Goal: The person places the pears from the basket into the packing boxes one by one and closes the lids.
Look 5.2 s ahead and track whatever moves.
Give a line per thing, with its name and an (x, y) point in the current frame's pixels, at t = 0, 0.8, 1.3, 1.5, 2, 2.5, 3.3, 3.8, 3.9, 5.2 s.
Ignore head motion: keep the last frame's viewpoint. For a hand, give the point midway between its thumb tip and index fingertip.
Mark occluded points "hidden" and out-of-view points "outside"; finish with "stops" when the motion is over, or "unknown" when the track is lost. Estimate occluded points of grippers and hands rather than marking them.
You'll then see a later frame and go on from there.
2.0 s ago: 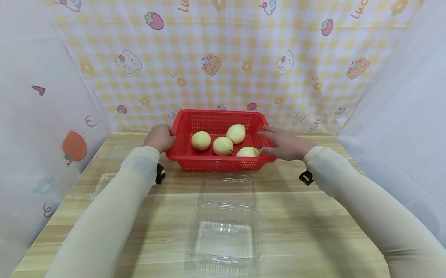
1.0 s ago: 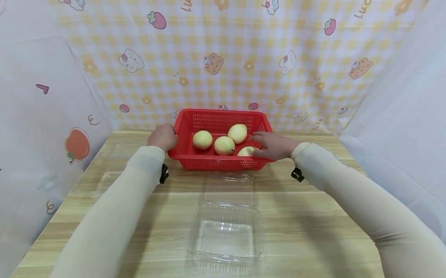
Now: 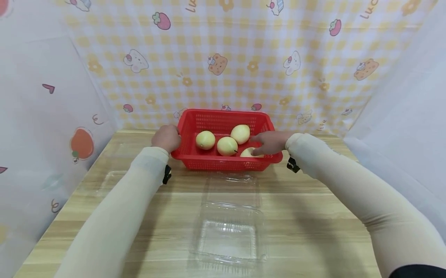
right hand: (248, 148) (242, 145) (242, 145) (241, 145) (240, 145) (240, 146) (239, 149) (240, 150) (240, 151) (239, 158)

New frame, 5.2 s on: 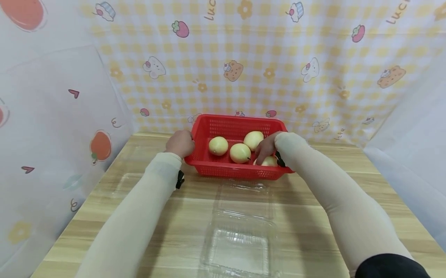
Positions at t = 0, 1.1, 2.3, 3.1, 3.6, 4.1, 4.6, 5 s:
pale yellow pear: (266, 162) (266, 162) (266, 158) (266, 156) (264, 156) (267, 153) (270, 151) (272, 150)
right hand: (252, 164) (254, 165) (256, 159) (255, 156) (253, 156) (257, 152) (260, 150) (262, 148)

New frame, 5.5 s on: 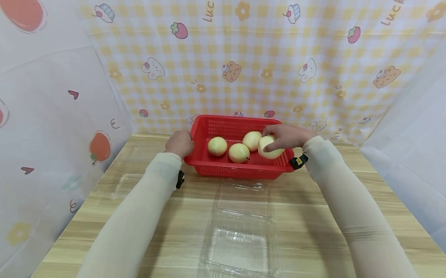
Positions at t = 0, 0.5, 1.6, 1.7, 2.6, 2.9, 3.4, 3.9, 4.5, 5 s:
pale yellow pear: (271, 147) (271, 148) (272, 150) (272, 150) (268, 151) (268, 153) (268, 155) (267, 157) (268, 160) (267, 164)
right hand: (261, 146) (262, 147) (265, 150) (265, 150) (262, 150) (262, 153) (262, 156) (261, 157) (262, 160) (261, 166)

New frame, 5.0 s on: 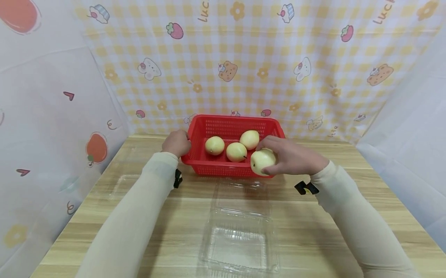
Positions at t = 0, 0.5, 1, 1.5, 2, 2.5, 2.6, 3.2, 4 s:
pale yellow pear: (263, 162) (262, 166) (261, 170) (260, 177) (258, 184) (255, 195) (254, 198) (252, 210) (248, 231)
right hand: (257, 164) (257, 168) (256, 173) (255, 179) (253, 186) (248, 200) (248, 202) (246, 213) (242, 236)

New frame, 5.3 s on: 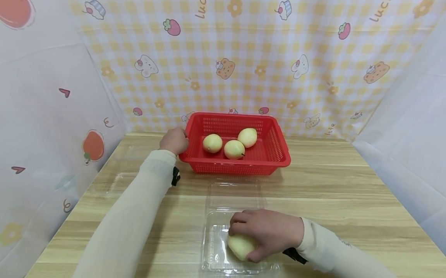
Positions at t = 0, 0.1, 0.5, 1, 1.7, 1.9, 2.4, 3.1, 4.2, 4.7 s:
pale yellow pear: (243, 245) (243, 245) (241, 246) (237, 240) (236, 235) stops
right hand: (238, 250) (238, 249) (236, 249) (236, 248) (240, 241) (241, 236) (246, 223) (252, 203) (260, 171) (262, 159)

